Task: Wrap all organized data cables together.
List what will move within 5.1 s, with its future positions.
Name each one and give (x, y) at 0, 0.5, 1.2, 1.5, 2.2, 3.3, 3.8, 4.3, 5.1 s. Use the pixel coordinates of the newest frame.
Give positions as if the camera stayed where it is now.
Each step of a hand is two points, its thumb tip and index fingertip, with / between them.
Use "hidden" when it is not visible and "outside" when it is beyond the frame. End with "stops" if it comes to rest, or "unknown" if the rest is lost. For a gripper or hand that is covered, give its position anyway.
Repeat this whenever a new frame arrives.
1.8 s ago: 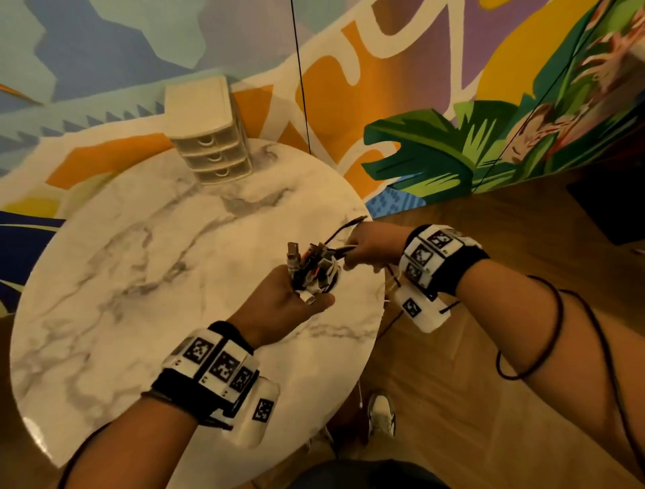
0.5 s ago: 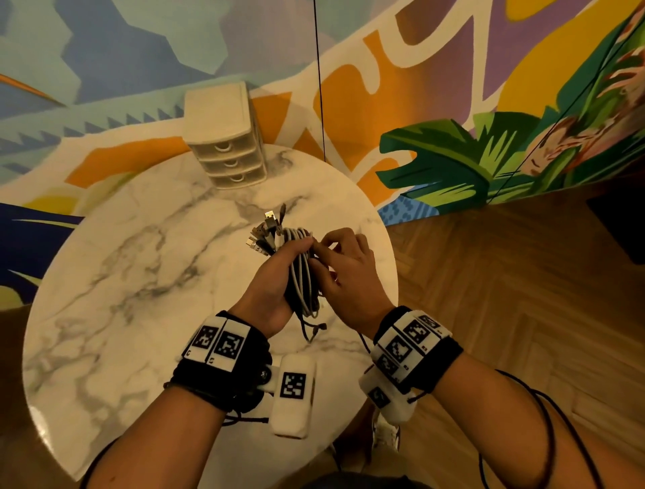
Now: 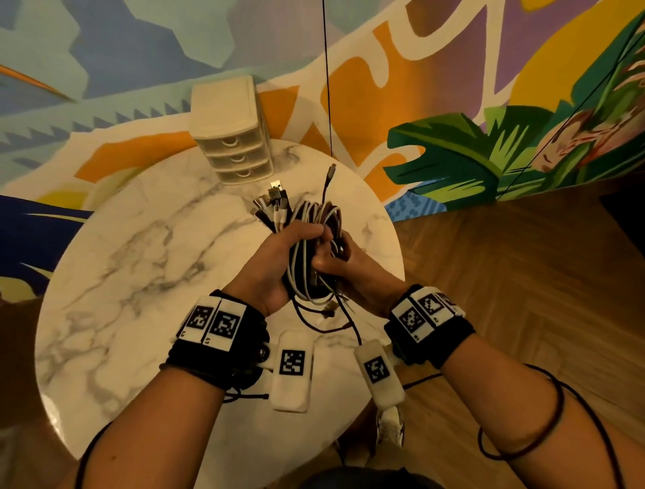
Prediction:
bundle of black and white data cables: (310, 247) (306, 249) (284, 234) (267, 220) (314, 292) (281, 267) (288, 264) (324, 289) (300, 274)
left hand: (324, 231)/(332, 241) (314, 241)/(319, 239) (291, 232)/(298, 227) (271, 212)/(275, 209) (320, 332)/(329, 316) (288, 276)/(294, 274) (296, 272)/(304, 270) (333, 326)/(341, 321) (310, 238)/(324, 255)
right hand: (307, 263)/(302, 231) (301, 262)/(316, 230) (303, 329)/(304, 327) (298, 339)/(307, 350) (341, 268)/(365, 277) (314, 299)/(304, 295) (307, 315)/(315, 323) (350, 284)/(356, 294) (306, 243)/(317, 278)

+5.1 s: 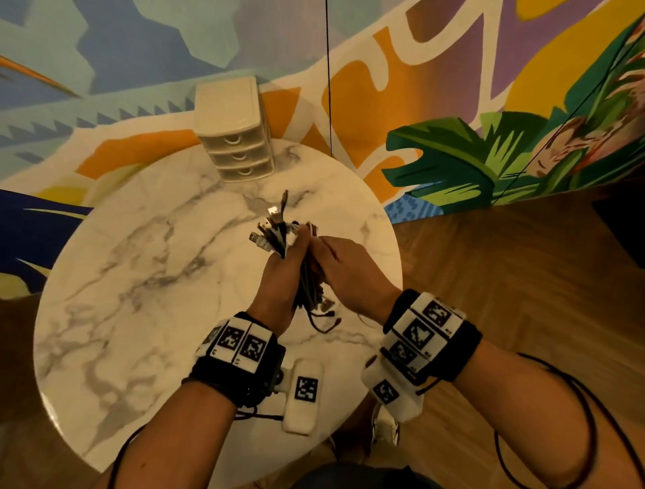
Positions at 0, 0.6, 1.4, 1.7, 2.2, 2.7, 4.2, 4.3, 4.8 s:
bundle of black and white data cables: (302, 264) (281, 206) (293, 246) (322, 291) (298, 268) (289, 236) (300, 267) (305, 268) (303, 278)
left hand: (312, 229)/(325, 247) (275, 196)/(299, 172) (300, 265)/(308, 264) (327, 330)/(344, 287) (327, 267)/(319, 291) (316, 228)/(310, 240) (317, 267)/(318, 275) (316, 261)/(324, 251) (324, 282)/(330, 284)
right hand: (308, 234)/(319, 268) (302, 286)/(317, 325) (350, 270)/(364, 282) (347, 244)/(368, 252) (312, 236)/(334, 261) (302, 258)/(301, 279) (337, 242)/(328, 259) (332, 243)/(325, 261) (315, 269)/(316, 275)

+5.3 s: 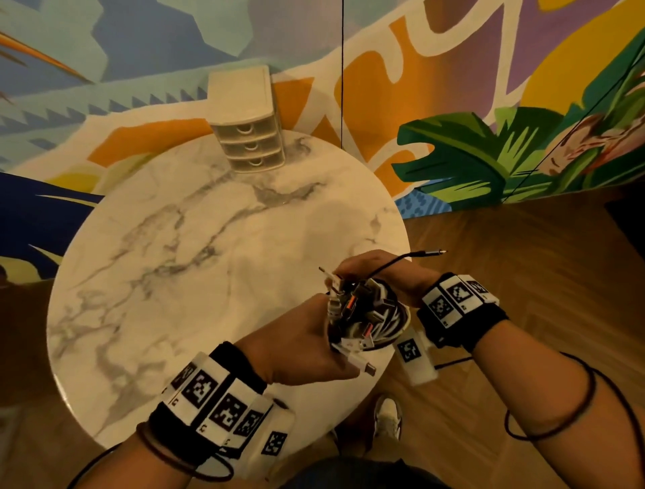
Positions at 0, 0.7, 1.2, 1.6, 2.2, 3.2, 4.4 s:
bundle of black and white data cables: (365, 315) (350, 295) (300, 266) (293, 264) (288, 271) (320, 237) (247, 214)
left hand: (363, 356)/(382, 321) (355, 338)/(379, 287) (297, 265)/(331, 241) (289, 252)/(302, 252) (282, 264)/(286, 251) (319, 231)/(318, 223) (238, 211)/(242, 202)
right hand: (341, 272)/(333, 284) (330, 266)/(324, 275) (331, 218)/(304, 241) (301, 244)/(294, 258) (297, 254)/(293, 260) (349, 243)/(336, 243) (263, 169)/(250, 192)

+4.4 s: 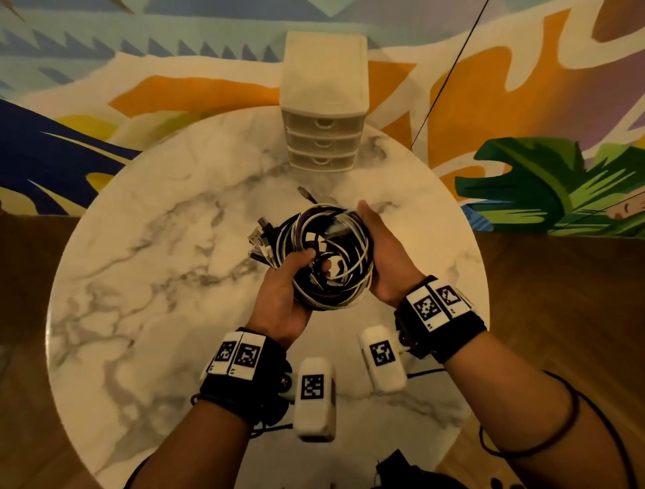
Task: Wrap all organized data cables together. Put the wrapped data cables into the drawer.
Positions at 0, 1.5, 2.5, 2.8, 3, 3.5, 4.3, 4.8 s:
bundle of black and white data cables: (322, 256) (273, 188) (298, 187) (319, 193) (325, 194) (331, 218) (342, 225) (340, 223)
small translucent plastic drawer: (321, 161) (322, 157) (328, 203) (328, 201) (334, 194) (343, 185) stops
left hand: (314, 252)/(319, 239) (278, 195)/(279, 182) (302, 193)/(302, 181) (323, 202)/(328, 193) (329, 201)/(333, 200) (311, 188)/(302, 182) (337, 213)/(331, 208) (340, 193)/(325, 183)
right hand: (357, 203)/(325, 220) (320, 176)/(324, 160) (318, 263)/(313, 236) (346, 233)/(349, 220) (353, 234)/(344, 223) (296, 179)/(292, 180) (310, 186)/(319, 185) (316, 171)/(325, 184)

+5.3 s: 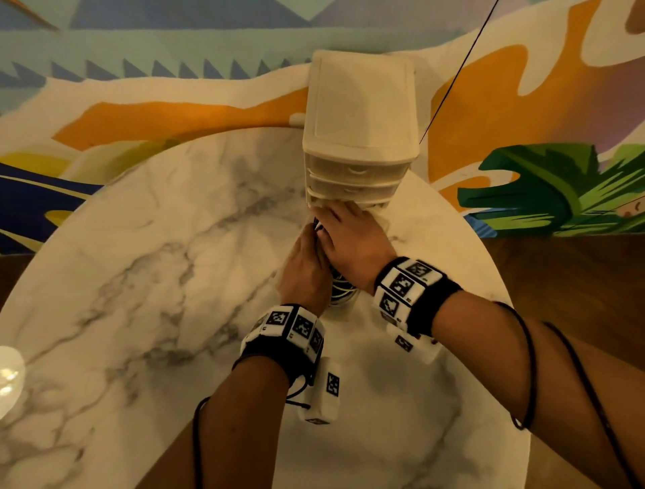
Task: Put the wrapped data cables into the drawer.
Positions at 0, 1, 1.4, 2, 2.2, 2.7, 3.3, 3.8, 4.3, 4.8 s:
small translucent plastic drawer: (341, 274) (341, 274) (341, 274) (341, 274) (341, 274) (356, 263) (354, 258) (355, 253) (350, 252) (351, 249)
left hand: (321, 233)/(318, 214) (325, 250)/(313, 227) (320, 251)/(313, 235) (320, 247)/(317, 239) (323, 247)/(317, 244) (326, 253)/(330, 232) (326, 237)/(320, 236) (336, 226)/(332, 226) (329, 217)/(316, 215) (322, 220)/(309, 232)
right hand: (318, 229)/(313, 206) (333, 252)/(328, 215) (339, 245)/(333, 221) (347, 262)/(314, 221) (350, 263)/(319, 228) (350, 264)/(337, 235) (328, 240)/(343, 242) (327, 246)/(326, 232) (334, 256)/(332, 218) (342, 257)/(337, 218)

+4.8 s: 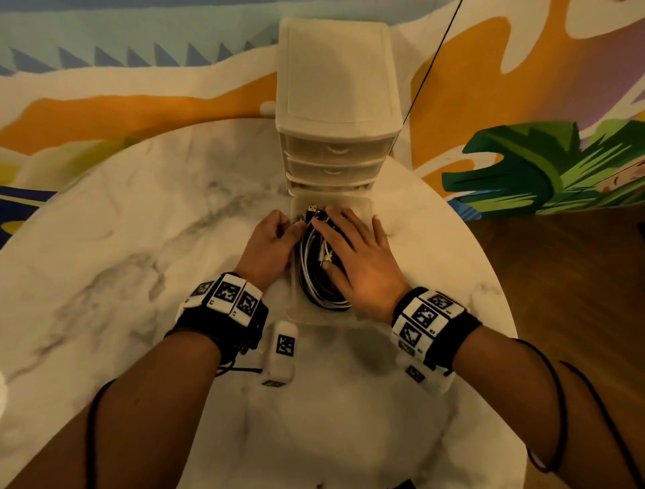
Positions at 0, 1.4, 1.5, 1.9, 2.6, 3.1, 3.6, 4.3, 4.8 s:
bundle of black and white data cables: (322, 262) (345, 222) (346, 221) (346, 223) (344, 223) (344, 220) (347, 217) (345, 208) (348, 207)
small translucent plastic drawer: (329, 264) (346, 233) (348, 232) (348, 229) (347, 229) (345, 226) (348, 223) (348, 218) (351, 216)
left hand: (301, 219)/(288, 234) (358, 239)/(326, 194) (357, 236)/(330, 189) (359, 236)/(332, 186) (356, 230)/(327, 184) (353, 232)/(334, 201) (359, 258)/(333, 203) (350, 256)/(354, 219) (351, 249)/(345, 222)
right hand: (325, 259)/(317, 217) (340, 260)/(331, 197) (339, 280)/(332, 196) (355, 289)/(329, 202) (350, 279)/(332, 199) (354, 275)/(337, 199) (353, 260)/(342, 194) (358, 256)/(359, 189) (354, 246)/(350, 196)

